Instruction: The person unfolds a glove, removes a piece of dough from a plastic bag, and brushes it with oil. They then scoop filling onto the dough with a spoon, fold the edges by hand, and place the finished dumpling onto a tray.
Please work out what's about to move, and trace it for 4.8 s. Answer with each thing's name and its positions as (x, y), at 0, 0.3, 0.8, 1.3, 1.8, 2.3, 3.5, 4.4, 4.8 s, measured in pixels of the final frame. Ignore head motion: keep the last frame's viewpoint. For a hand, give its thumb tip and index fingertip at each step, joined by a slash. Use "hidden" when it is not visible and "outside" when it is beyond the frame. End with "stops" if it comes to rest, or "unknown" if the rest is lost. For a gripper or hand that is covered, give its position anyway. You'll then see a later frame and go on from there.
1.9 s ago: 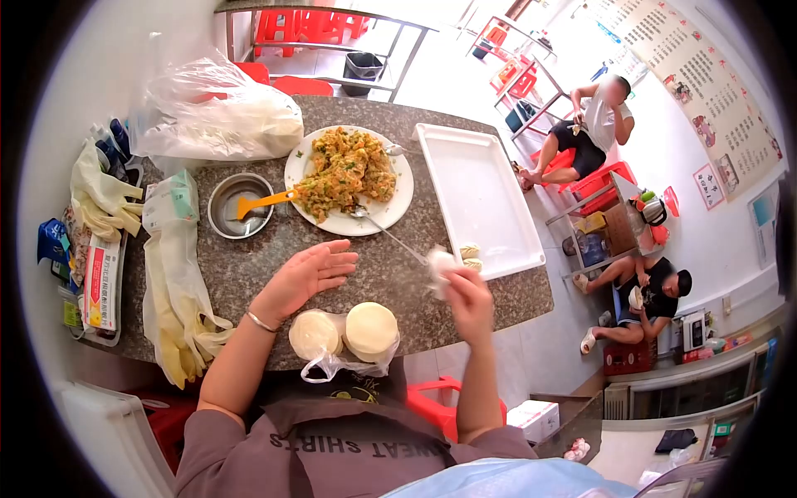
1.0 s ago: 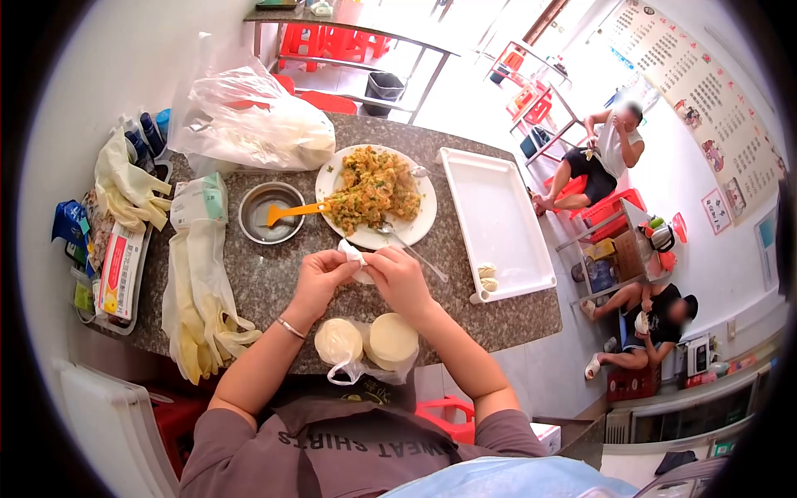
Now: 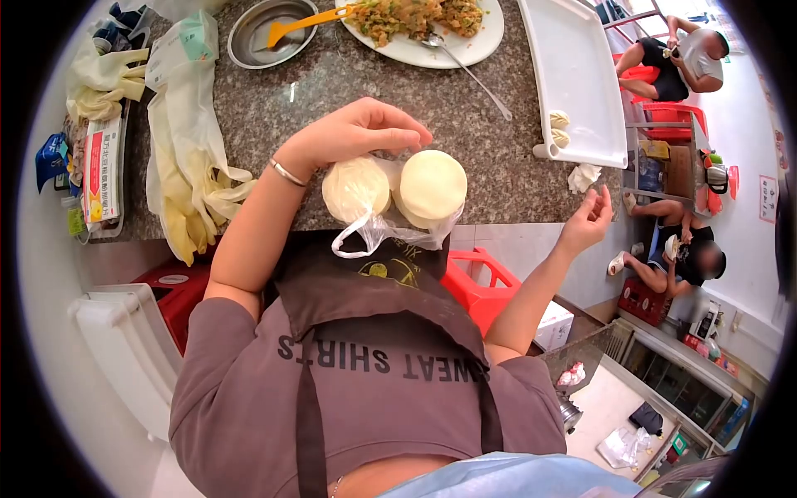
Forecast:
round dumpling wrapper: (433, 182) (430, 183) (426, 167) (391, 82) (367, 67) (368, 57) (366, 64) (358, 55) (368, 60)
long metal spoon: (470, 73) (470, 73) (470, 73) (453, 59) (426, 49) (415, 72) (417, 72) (416, 67) (425, 69)
left hand: (414, 138)/(428, 139) (411, 142)/(425, 150) (402, 166)/(433, 140) (367, 64)/(385, 64) (345, 64)/(363, 53) (336, 45)/(369, 40) (335, 49)/(365, 45) (315, 35)/(360, 33) (322, 35)/(370, 39)
right hand: (590, 192)/(597, 186) (453, 172)/(458, 161) (438, 132)/(445, 123) (476, 91)/(477, 67) (447, 68)/(439, 55) (444, 97)/(435, 82) (443, 104)/(435, 90) (447, 94)/(437, 78) (462, 96)/(449, 83)

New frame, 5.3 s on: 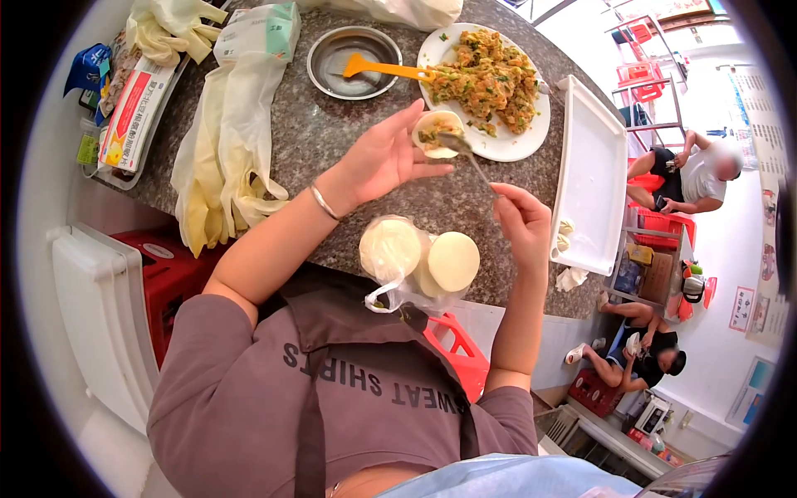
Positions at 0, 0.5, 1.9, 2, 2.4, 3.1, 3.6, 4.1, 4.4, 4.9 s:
round dumpling wrapper: (438, 134) (441, 132) (457, 133) (459, 135) (460, 142) (462, 149) (455, 148) (459, 155) stops
long metal spoon: (476, 164) (481, 159) (488, 136) stops
left hand: (415, 101)/(450, 117) (410, 95)/(452, 113) (447, 152)/(454, 123) (449, 152)/(456, 131) (446, 153)/(459, 140) (450, 157)/(461, 146) (448, 154)/(448, 144) (448, 161)/(454, 150) (446, 158)/(449, 147) (450, 162)/(457, 152)
right hand: (499, 201)/(491, 185) (503, 196)/(496, 181) (477, 144)/(474, 134) (477, 143)/(472, 135) (474, 146)/(472, 135) (472, 153)/(474, 148) (468, 154)/(473, 151) stops

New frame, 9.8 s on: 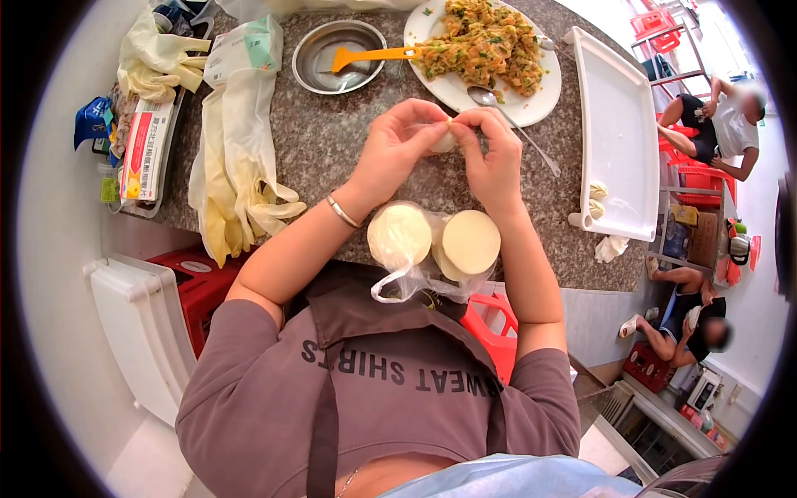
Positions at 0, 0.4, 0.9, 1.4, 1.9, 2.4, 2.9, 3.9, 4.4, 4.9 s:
round dumpling wrapper: (445, 136) (451, 133) (449, 139) (458, 143) (603, 170) (598, 174) stops
round dumpling wrapper: (471, 240) (471, 240) (471, 240) (471, 240) (471, 240) (471, 240) (471, 241) (450, 137) (438, 131) (444, 120)
long metal spoon: (518, 128) (518, 128) (518, 128) (518, 128) (518, 128) (518, 128) (518, 128) (514, 100) (507, 114) (517, 121)
left hand: (441, 126)/(442, 120) (440, 122)/(451, 113) (431, 117)/(455, 119) (436, 117)/(456, 113) (445, 123)/(466, 123) (448, 126)/(468, 128) (464, 178)/(479, 191) (437, 129)/(450, 122) (433, 128)/(446, 118) (420, 104)/(446, 101)
right hand: (455, 126)/(458, 125) (468, 119)/(471, 120) (475, 125)/(472, 118) (462, 164)/(466, 119) (601, 175)/(603, 160) (616, 173)/(610, 159) (494, 233)/(499, 221) (541, 141)/(536, 123) (526, 145)/(519, 132) (528, 160)/(523, 144)

